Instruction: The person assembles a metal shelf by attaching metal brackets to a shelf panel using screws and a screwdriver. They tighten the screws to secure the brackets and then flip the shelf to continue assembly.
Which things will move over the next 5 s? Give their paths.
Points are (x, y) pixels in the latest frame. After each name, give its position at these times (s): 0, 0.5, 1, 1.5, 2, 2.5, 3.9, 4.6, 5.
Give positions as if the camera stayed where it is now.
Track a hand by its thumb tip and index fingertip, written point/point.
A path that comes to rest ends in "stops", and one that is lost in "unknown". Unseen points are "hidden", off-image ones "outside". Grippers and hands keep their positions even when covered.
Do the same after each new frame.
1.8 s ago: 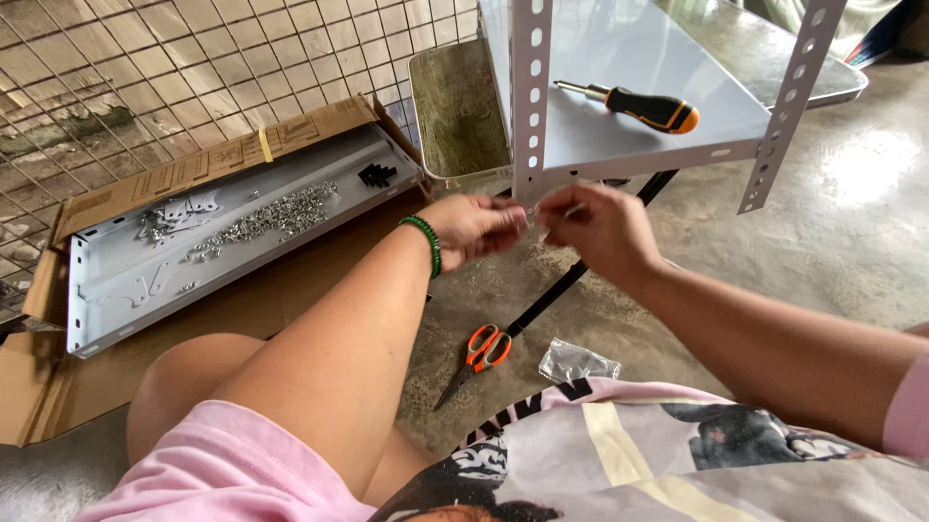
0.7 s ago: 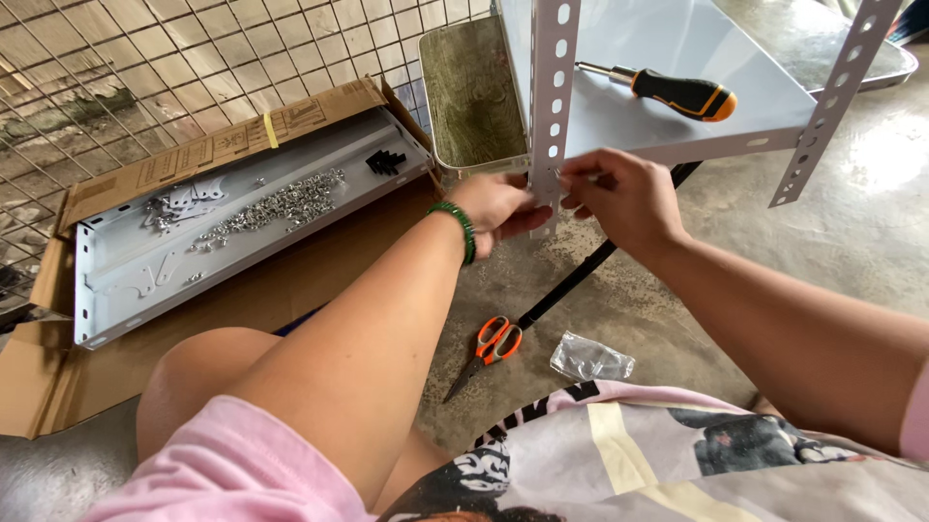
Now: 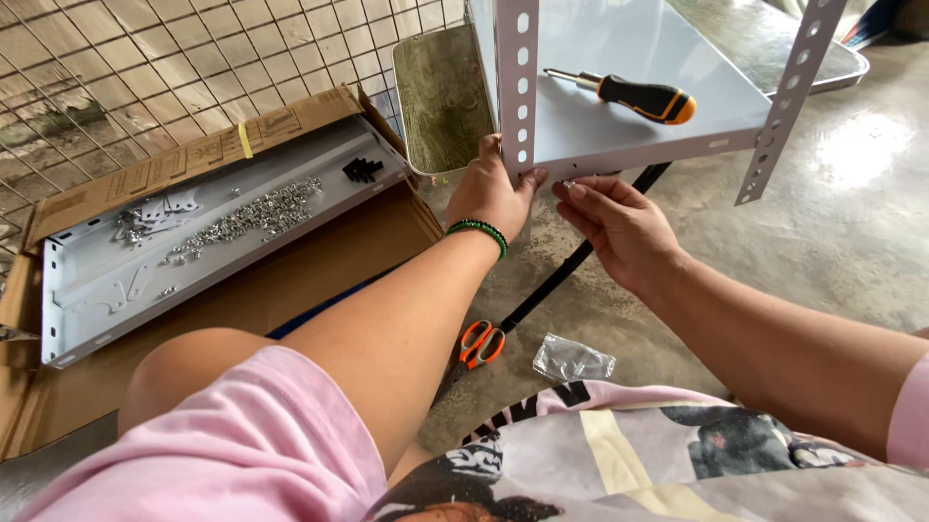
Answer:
small silver screw: (568, 184) (584, 174) (578, 173) (549, 175) (549, 173) (551, 171) hidden hidden hidden
left hand: (543, 172)/(501, 140) (568, 167)/(519, 139) (567, 169)/(520, 143) (543, 193)/(517, 141) (543, 183)/(524, 143) (545, 189)/(523, 181) (548, 174)/(521, 147) stops
right hand: (587, 189)/(582, 186) (596, 180)/(593, 179) (594, 176)/(590, 174) (556, 175)/(555, 175) (557, 169)/(584, 177) (567, 174)/(580, 181) (563, 165)/(551, 163) (551, 161)/(527, 155) (552, 161)/(527, 156)

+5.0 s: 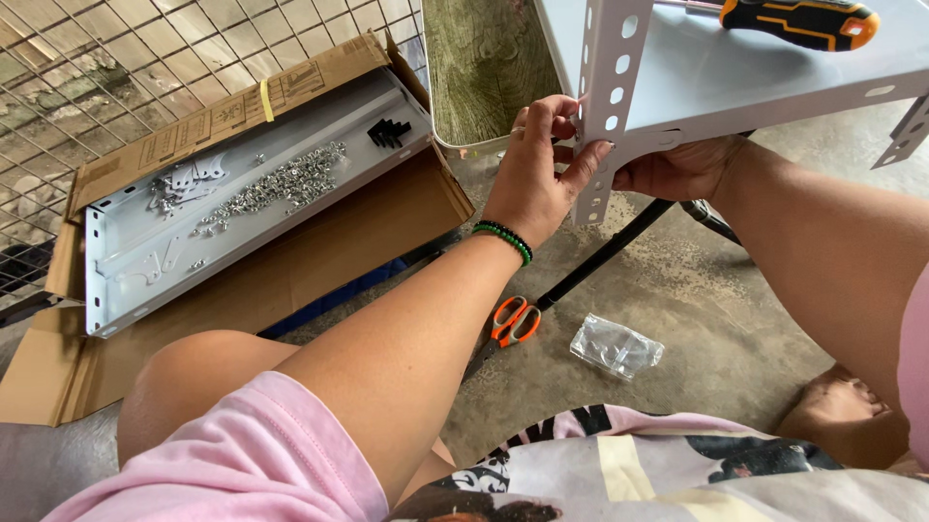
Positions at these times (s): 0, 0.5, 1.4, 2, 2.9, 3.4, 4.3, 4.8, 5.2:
right hand: (613, 123)/(580, 116) (610, 123)/(581, 120) (672, 192)/(664, 192) (605, 133)/(586, 129) (615, 122)/(587, 120) (607, 120)/(578, 117) (615, 118)/(588, 118) (620, 122)/(587, 122) (625, 121)/(594, 124)

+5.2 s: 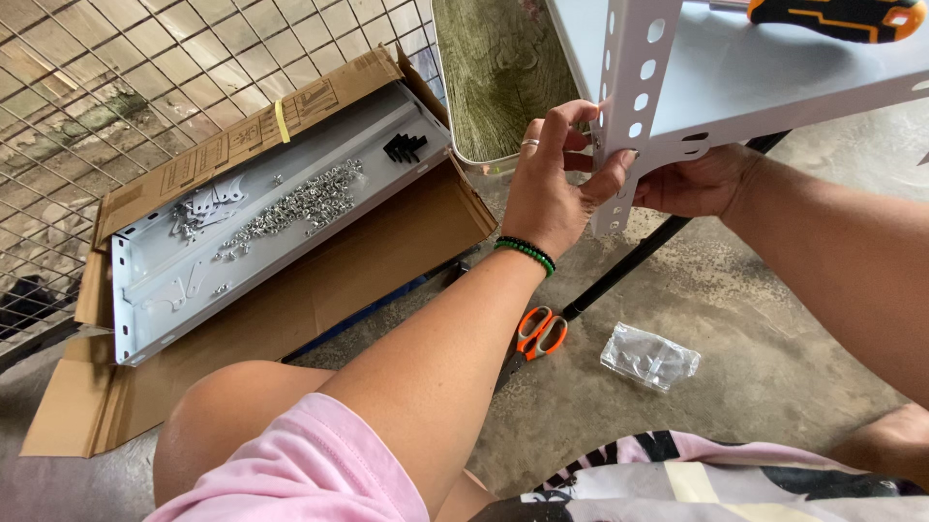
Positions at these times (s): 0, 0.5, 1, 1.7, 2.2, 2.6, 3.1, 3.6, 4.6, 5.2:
left hand: (631, 156)/(594, 108) (631, 155)/(596, 108) (632, 157)/(595, 109) (629, 155)/(592, 107) (628, 155)/(594, 108) (630, 155)/(590, 110) (626, 155)/(590, 109) (631, 156)/(595, 109) (340, 206)/(344, 198) (346, 193)/(356, 188)
right hand: (643, 126)/(610, 130) (642, 125)/(602, 123) (640, 124)/(604, 126) (656, 124)/(606, 127) (651, 118)/(601, 127) (636, 133)/(595, 130) (644, 125)/(602, 128) (629, 133)/(589, 125) (400, 194)/(400, 197) (409, 209)/(408, 215)

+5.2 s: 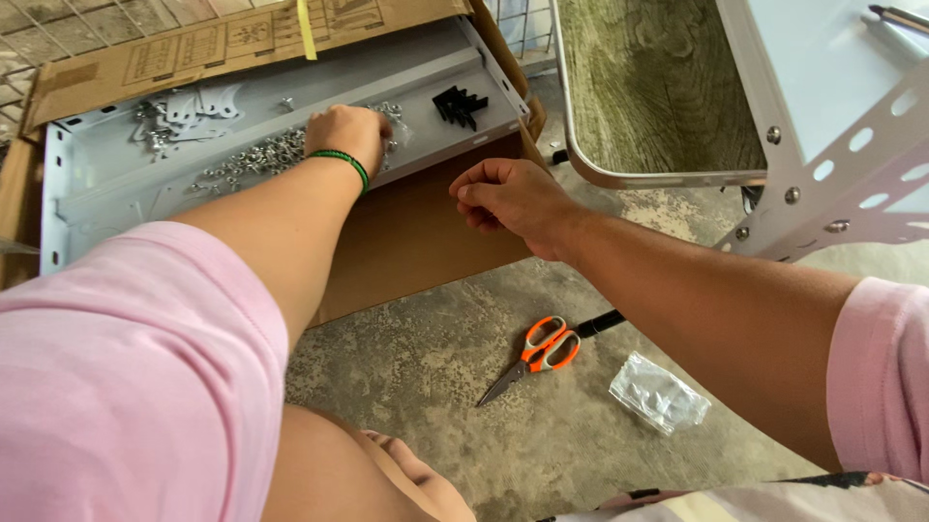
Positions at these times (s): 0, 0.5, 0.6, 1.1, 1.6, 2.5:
left hand: (375, 143)/(388, 139) (385, 139)/(396, 134) (383, 140)/(395, 140) (393, 160)/(396, 151) (383, 153)/(379, 139) (535, 184)/(523, 184)
right hand: (463, 191)/(458, 197) (480, 214)/(475, 213) (482, 213)/(477, 213) (488, 223)/(482, 225) (527, 239)/(521, 239) (608, 260)/(601, 233)

